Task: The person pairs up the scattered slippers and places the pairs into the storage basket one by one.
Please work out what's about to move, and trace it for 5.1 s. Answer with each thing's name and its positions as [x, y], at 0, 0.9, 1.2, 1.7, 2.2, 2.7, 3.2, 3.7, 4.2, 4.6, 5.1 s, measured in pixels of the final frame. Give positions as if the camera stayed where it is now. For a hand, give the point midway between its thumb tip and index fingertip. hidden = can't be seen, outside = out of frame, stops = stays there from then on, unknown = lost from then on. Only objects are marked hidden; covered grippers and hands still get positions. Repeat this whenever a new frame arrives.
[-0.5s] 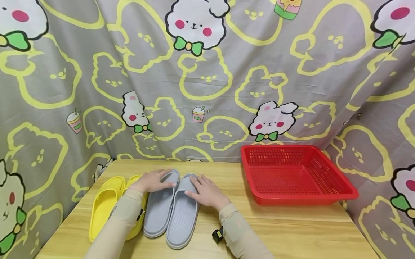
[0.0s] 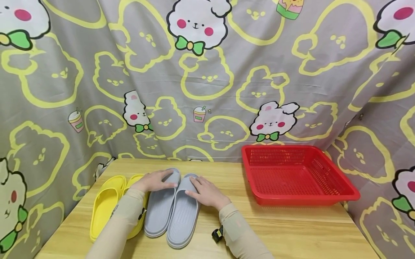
gray slipper: [161, 203] [160, 203] [160, 203] [160, 199] [161, 191] [162, 186] [164, 181] [166, 178] stops
gray slipper: [184, 211] [185, 211] [185, 209] [185, 208] [188, 204] [191, 202] [195, 198] [200, 193] [203, 190] [206, 187] [211, 183]
left hand: [174, 178] [171, 180] [170, 179] [168, 177] [167, 171] [166, 167] [165, 164] [163, 163] [161, 163] [159, 164] [157, 164]
right hand: [188, 186] [188, 185] [188, 184] [191, 182] [193, 181] [195, 182] [201, 179] [206, 175] [210, 172] [213, 170] [218, 167]

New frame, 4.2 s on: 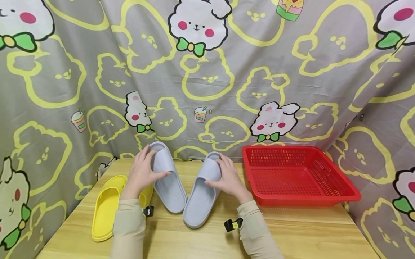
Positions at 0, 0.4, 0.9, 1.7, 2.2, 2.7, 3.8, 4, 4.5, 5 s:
gray slipper: [167, 178] [167, 178] [167, 177] [169, 175] [169, 173] [170, 172] [176, 173] [176, 174] [179, 173] [179, 175]
gray slipper: [204, 190] [207, 187] [211, 183] [216, 175] [217, 170] [216, 167] [214, 165] [214, 165] [214, 165] [208, 167]
right hand: [211, 172] [214, 170] [218, 167] [226, 162] [228, 159] [227, 157] [223, 159] [224, 160] [225, 160] [218, 162]

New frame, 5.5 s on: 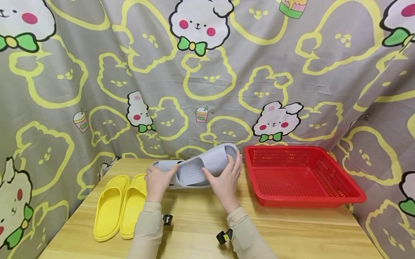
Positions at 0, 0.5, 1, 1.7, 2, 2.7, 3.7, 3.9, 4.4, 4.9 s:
gray slipper: [179, 175] [177, 174] [177, 174] [177, 174] [176, 175] [177, 173] [181, 173] [183, 171] [186, 169] [189, 168]
gray slipper: [207, 165] [204, 165] [204, 167] [204, 168] [202, 169] [198, 171] [199, 172] [201, 171] [206, 169] [209, 167]
right hand: [216, 162] [217, 157] [214, 166] [218, 167] [217, 169] [209, 172] [210, 173] [212, 173] [217, 171] [219, 169]

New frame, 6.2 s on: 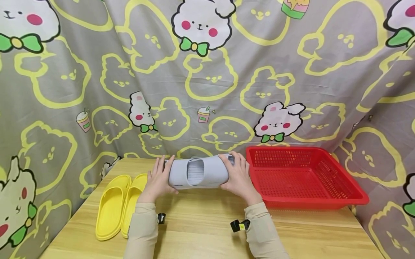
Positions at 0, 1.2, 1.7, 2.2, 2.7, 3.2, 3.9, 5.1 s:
gray slipper: [189, 173] [191, 173] [192, 173] [193, 172] [194, 172] [193, 171] [195, 169] [210, 161]
gray slipper: [207, 171] [209, 170] [209, 170] [209, 170] [208, 170] [208, 169] [211, 168] [228, 163]
left hand: [176, 175] [177, 175] [178, 175] [178, 174] [179, 175] [179, 172] [181, 172] [177, 165]
right hand: [219, 172] [220, 171] [220, 171] [220, 171] [219, 172] [220, 170] [221, 169] [239, 165]

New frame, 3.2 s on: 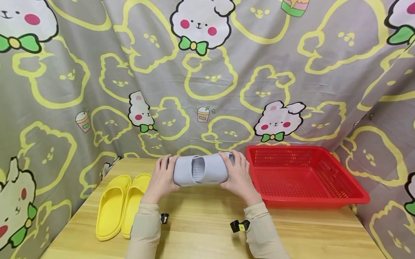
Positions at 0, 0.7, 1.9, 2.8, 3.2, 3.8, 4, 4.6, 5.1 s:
gray slipper: [193, 170] [195, 169] [210, 161] [223, 158] [230, 157] [232, 158] [233, 159] [240, 158] [247, 156]
gray slipper: [208, 168] [211, 168] [228, 162] [242, 161] [250, 160] [252, 160] [253, 161] [259, 159] [267, 158]
left hand: [178, 172] [181, 172] [177, 165] [183, 166] [185, 167] [194, 169] [198, 170] [208, 173] [216, 177]
right hand: [220, 170] [221, 169] [238, 164] [252, 163] [259, 163] [262, 163] [263, 163] [272, 162] [280, 161]

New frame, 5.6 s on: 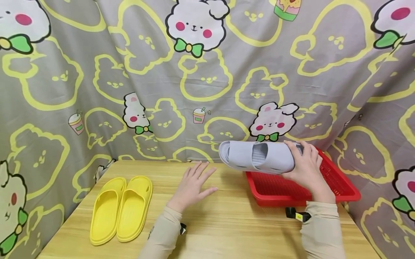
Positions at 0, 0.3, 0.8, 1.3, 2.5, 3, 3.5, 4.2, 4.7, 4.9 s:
gray slipper: [252, 156] [258, 154] [268, 151] [275, 151] [279, 157] [275, 159] [274, 162] [273, 164] stops
gray slipper: [271, 157] [278, 155] [289, 152] [295, 151] [296, 153] [291, 155] [289, 157] stops
left hand: [217, 179] [219, 180] [225, 178] [235, 183] [255, 197] [255, 198] unknown
right hand: [286, 160] [293, 157] [305, 154] [312, 153] [312, 152] [306, 153] [303, 155] [301, 155] stops

